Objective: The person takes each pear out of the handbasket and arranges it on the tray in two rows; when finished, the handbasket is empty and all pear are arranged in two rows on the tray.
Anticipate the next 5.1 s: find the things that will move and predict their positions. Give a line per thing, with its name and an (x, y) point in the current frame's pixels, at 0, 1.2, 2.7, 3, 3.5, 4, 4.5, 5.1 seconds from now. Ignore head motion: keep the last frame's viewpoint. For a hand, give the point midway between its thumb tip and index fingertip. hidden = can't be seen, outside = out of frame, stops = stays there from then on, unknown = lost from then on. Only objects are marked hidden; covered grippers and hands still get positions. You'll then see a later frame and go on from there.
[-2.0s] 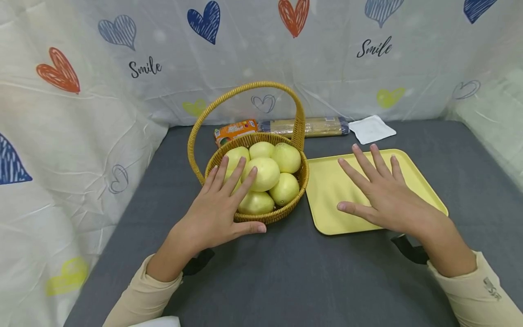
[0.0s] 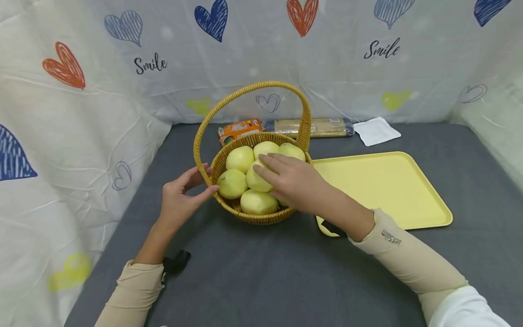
yellow-green pear: (261, 176) (293, 159) (329, 154) (339, 152) (331, 152) (325, 153) stops
right hand: (262, 180) (290, 158) (329, 150) (338, 148) (331, 148) (327, 147) (327, 140) (297, 155)

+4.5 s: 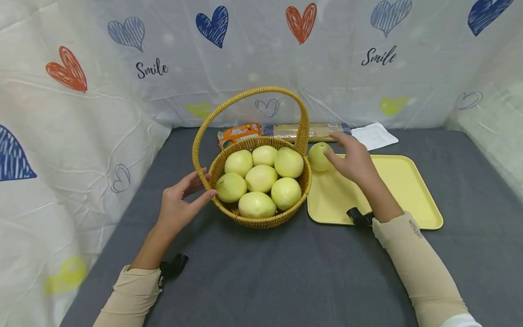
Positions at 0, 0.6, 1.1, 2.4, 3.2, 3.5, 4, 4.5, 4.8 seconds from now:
yellow-green pear: (289, 163) (289, 163) (286, 162) (291, 158) (330, 132) (339, 129) (350, 136) (346, 150) (346, 151)
right hand: (325, 144) (295, 159) (282, 161) (290, 157) (329, 133) (337, 129) (348, 134) (347, 148) (347, 151)

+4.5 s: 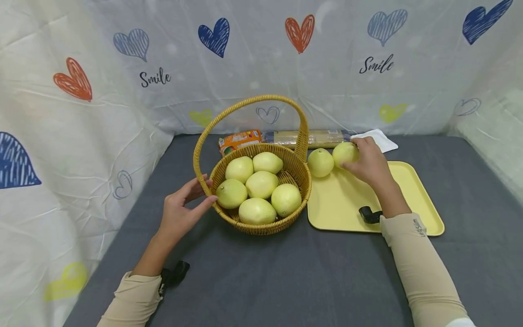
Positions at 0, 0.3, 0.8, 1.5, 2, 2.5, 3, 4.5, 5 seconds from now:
yellow-green pear: (286, 200) (286, 200) (286, 200) (286, 200) (285, 198) (287, 191) (289, 191) (299, 175) (306, 171)
right hand: (347, 153) (346, 156) (342, 160) (316, 165) (276, 203) (277, 185) (283, 187) (294, 172) (302, 168)

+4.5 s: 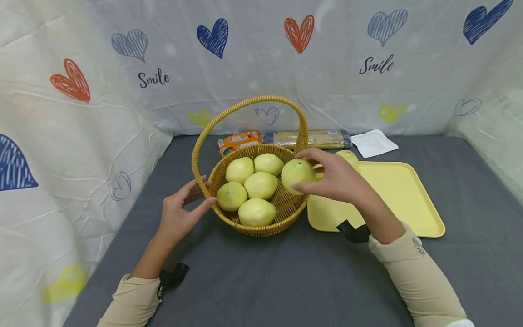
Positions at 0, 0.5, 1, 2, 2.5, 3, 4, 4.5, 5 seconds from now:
yellow-green pear: (298, 176) (305, 172) (314, 168) (333, 158) (344, 154) (353, 152) (369, 149) (373, 153) (375, 161)
right hand: (293, 173) (301, 169) (309, 164) (328, 152) (340, 147) (350, 145) (366, 141) (370, 145) (371, 153)

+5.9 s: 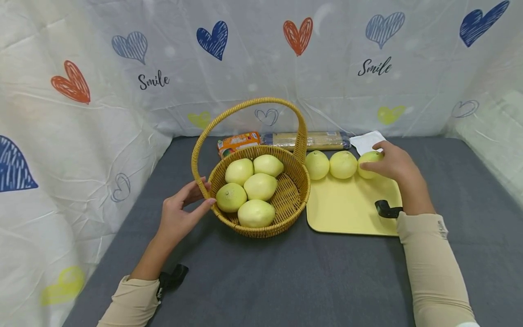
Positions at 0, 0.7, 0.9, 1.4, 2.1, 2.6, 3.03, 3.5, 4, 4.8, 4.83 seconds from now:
right hand: (366, 157) (316, 162) (285, 170) (263, 166) (261, 163) (258, 161) (259, 155) (265, 165) (263, 164) (264, 151) (264, 151)

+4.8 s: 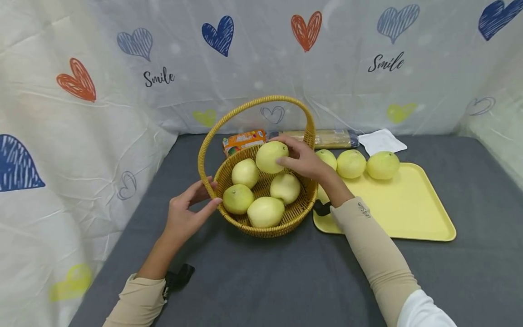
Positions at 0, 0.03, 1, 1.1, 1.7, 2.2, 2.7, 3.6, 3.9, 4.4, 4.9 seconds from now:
yellow-green pear: (272, 157) (273, 157) (281, 167) (282, 168) (294, 174) (326, 170) (365, 161) (419, 141) (427, 144) (422, 160) (416, 167)
right hand: (271, 150) (271, 150) (274, 157) (275, 158) (287, 165) (322, 162) (365, 152) (424, 132) (430, 135) (427, 151) (422, 158)

